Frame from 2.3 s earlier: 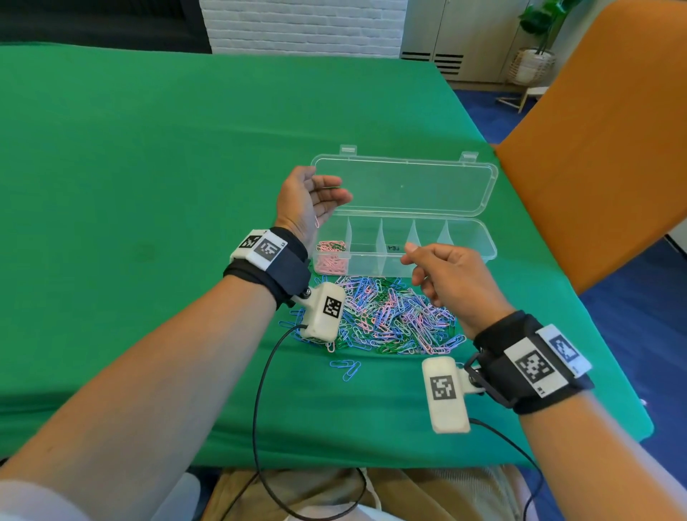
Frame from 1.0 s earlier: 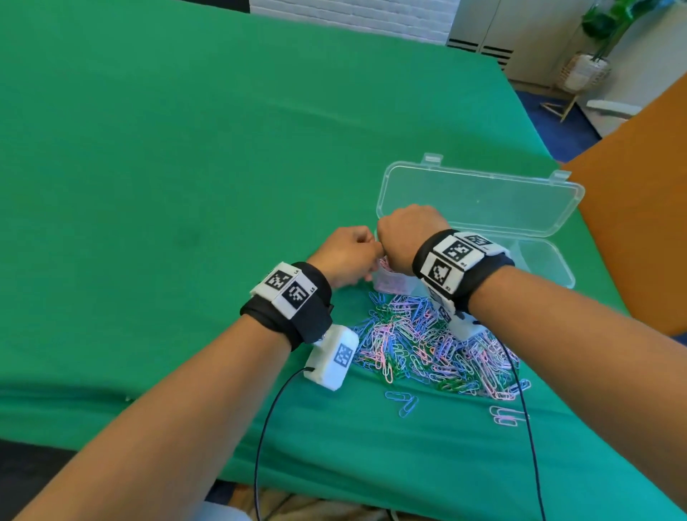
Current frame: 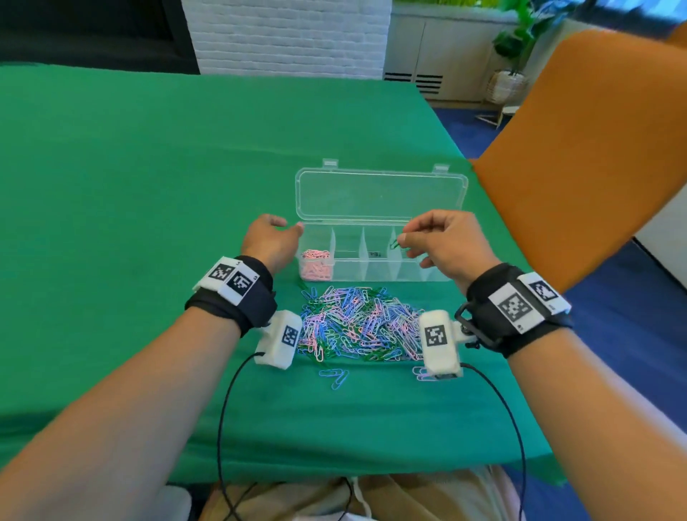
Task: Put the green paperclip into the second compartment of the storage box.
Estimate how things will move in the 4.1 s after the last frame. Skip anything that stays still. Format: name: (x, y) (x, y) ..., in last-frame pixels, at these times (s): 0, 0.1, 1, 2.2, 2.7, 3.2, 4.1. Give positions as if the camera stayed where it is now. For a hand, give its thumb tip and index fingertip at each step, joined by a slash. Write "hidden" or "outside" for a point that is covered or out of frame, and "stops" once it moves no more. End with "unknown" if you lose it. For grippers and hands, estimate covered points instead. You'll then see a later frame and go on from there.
left hand: (301, 220)/(293, 226) (302, 212)/(293, 212) (335, 300)/(332, 298) (338, 292)/(344, 293) (339, 313)/(343, 305) (334, 319)/(335, 310) (324, 306)/(317, 307)
right hand: (402, 240)/(406, 236) (408, 248)/(411, 246) (357, 289)/(356, 295) (368, 301)/(369, 308) (355, 307)/(352, 310) (349, 313)/(344, 311) (334, 314)/(334, 316)

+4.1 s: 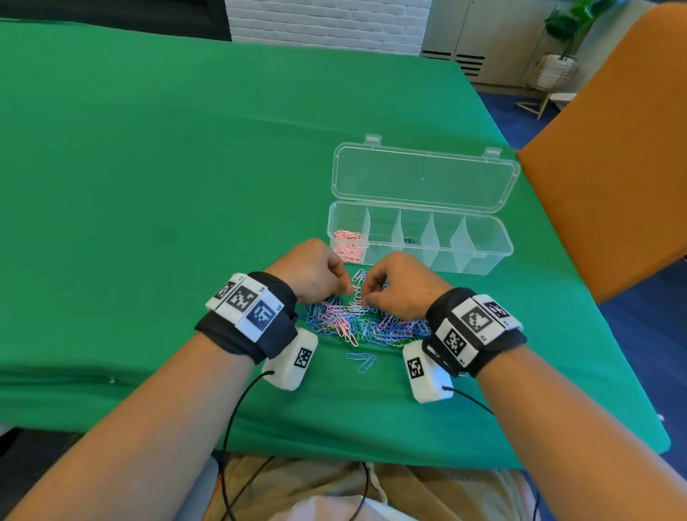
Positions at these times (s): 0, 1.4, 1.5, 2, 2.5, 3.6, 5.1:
bunch of pink paperclips: hidden (355, 264) (352, 259) (319, 263) hidden hidden hidden
left hand: (354, 289)/(347, 290) (357, 265)/(353, 270) (353, 260)/(350, 262) (319, 251)/(326, 255) (342, 326)/(347, 321) (358, 282)/(353, 292) (365, 271)/(359, 288)
right hand: (363, 299)/(363, 301) (354, 267)/(359, 265) (353, 265)/(357, 262) (356, 319)/(357, 323) (362, 333)/(358, 328) (368, 296)/(367, 297) (382, 326)/(386, 333)

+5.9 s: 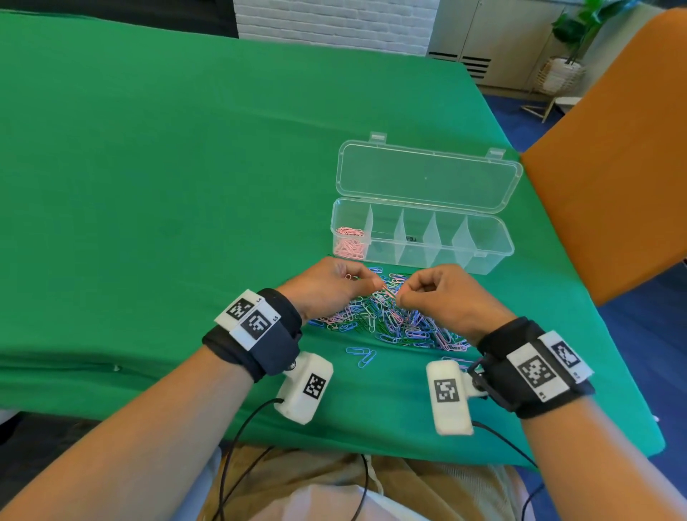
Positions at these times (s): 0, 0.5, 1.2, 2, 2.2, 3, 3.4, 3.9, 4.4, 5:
bunch of pink paperclips: hidden (313, 271) hidden hidden hidden hidden hidden hidden (342, 286) (340, 202)
left hand: (386, 280)/(383, 291) (315, 252)/(305, 257) (329, 252)/(323, 261) (324, 303)/(324, 304) (331, 259)/(326, 276) (310, 232)/(298, 248) (319, 238)/(309, 254) (328, 239)/(318, 253) (356, 251)/(366, 261) (327, 149)/(336, 167)
right hand: (397, 301)/(401, 305) (337, 303)/(335, 309) (350, 319)/(344, 320) (344, 318)/(344, 322) (359, 292)/(358, 299) (344, 309)/(349, 303) (334, 309)/(332, 308) (357, 284)/(353, 283) (340, 241)/(345, 245) (432, 209)/(417, 233)

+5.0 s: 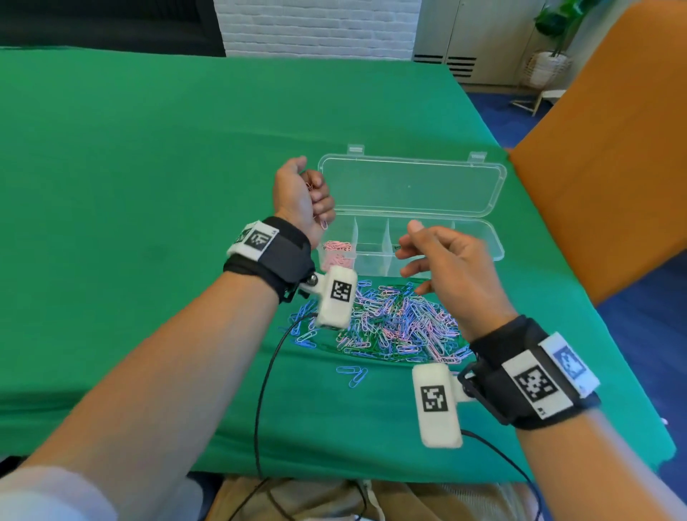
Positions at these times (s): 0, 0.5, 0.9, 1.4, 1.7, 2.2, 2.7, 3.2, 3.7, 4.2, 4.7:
left hand: (305, 165)/(314, 183) (314, 165)/(352, 186) (324, 172)/(344, 181) (389, 314)/(390, 303) (365, 328)/(370, 306) (376, 335)/(380, 327) (366, 303)/(371, 310) (371, 315)/(374, 325) (391, 300)/(397, 299) (383, 281)/(376, 292) (401, 328)/(402, 328)
right hand: (413, 222)/(399, 246) (411, 229)/(400, 253) (422, 230)/(410, 251) (400, 312)/(404, 304) (407, 332)/(406, 306) (412, 329)/(411, 328) (400, 317)/(400, 325) (400, 323)/(403, 331) (403, 294)/(406, 296) (397, 289)/(401, 295) (417, 337)/(418, 324)

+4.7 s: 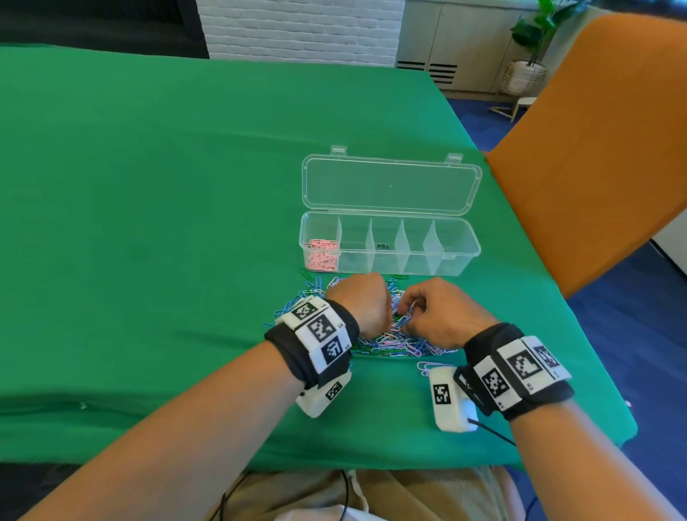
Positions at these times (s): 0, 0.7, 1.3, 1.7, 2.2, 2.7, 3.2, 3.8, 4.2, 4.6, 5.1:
left hand: (385, 323)/(385, 324) (365, 302)/(364, 298) (367, 284)/(376, 295) (362, 284)/(361, 290) (360, 293)/(360, 297) (368, 304)/(358, 313) (376, 306)/(373, 319) (366, 301)/(371, 310) (378, 299)/(380, 307) (387, 302)/(385, 310) (384, 291)/(362, 305)
right hand: (400, 331)/(401, 318) (393, 330)/(400, 339) (385, 292)/(384, 294) (382, 346)/(384, 350) (391, 370)/(387, 367) (387, 360)/(385, 361) (393, 364)/(392, 367) (369, 304)/(376, 303) (385, 298)/(389, 292) (388, 295)/(391, 285) (399, 285)/(397, 288)

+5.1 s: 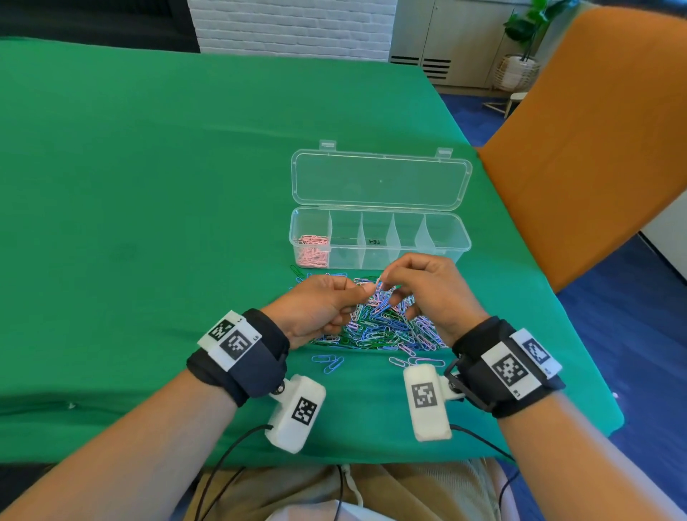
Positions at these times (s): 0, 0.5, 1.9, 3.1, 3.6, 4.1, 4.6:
left hand: (374, 286)/(351, 300) (369, 269)/(364, 291) (374, 281)/(367, 291) (383, 286)/(371, 296) (365, 267)/(366, 281) (344, 242)/(338, 262) (344, 257)/(337, 271)
right hand: (388, 280)/(386, 283) (385, 284)/(386, 288) (389, 287)/(392, 293) (390, 286)/(393, 286) (370, 279)/(373, 276) (356, 312)/(367, 313) (375, 294)/(378, 294)

